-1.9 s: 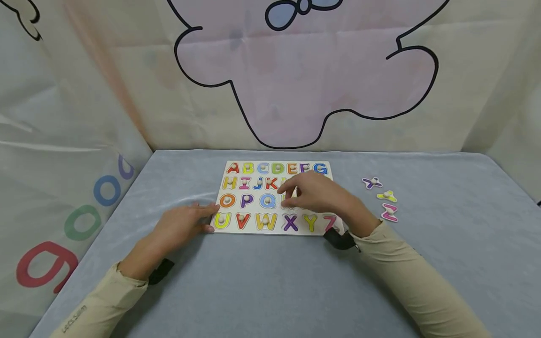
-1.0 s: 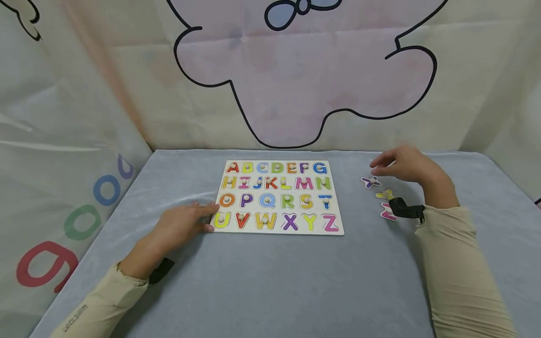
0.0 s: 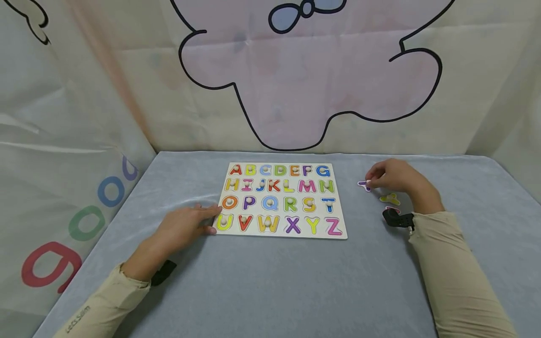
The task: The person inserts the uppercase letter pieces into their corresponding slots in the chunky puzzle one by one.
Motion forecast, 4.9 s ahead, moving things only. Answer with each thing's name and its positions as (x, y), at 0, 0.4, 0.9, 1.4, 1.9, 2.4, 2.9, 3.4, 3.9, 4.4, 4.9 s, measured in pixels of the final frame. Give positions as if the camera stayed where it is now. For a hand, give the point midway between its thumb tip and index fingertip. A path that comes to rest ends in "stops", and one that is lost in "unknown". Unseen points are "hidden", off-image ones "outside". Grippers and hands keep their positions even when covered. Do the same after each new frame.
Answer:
purple letter X puzzle piece: (366, 185) (358, 184) (356, 185) (335, 184) (312, 199) (293, 224) stops
yellow letter Y puzzle piece: (391, 199) (391, 199) (391, 199) (391, 199) (391, 199) (391, 199) (391, 199) (391, 199) (391, 199) (387, 196) (358, 192)
right hand: (373, 185) (363, 185) (361, 186) (340, 186) (319, 202) (298, 225) (296, 228) (336, 191) (389, 194) (393, 199) (363, 194)

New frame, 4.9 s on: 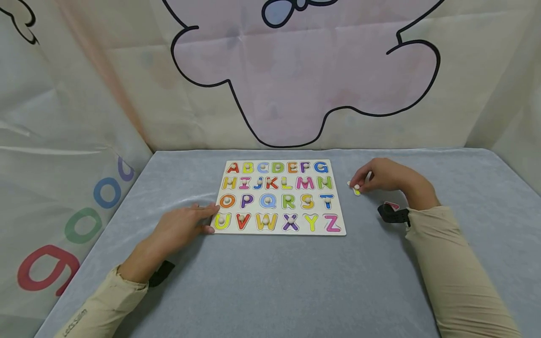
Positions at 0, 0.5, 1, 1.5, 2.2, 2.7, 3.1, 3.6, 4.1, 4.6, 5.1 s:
yellow letter Y puzzle piece: (356, 189) (355, 188) (354, 186) (331, 204) (311, 222) stops
pink letter Z puzzle piece: (392, 207) (392, 207) (392, 207) (392, 207) (392, 207) (392, 207) (391, 214) (389, 213) (361, 206) (358, 206) (337, 218)
right hand: (361, 190) (362, 190) (358, 191) (337, 206) (316, 226) (353, 205) (392, 215) (391, 215) (367, 207) (363, 210) (344, 219)

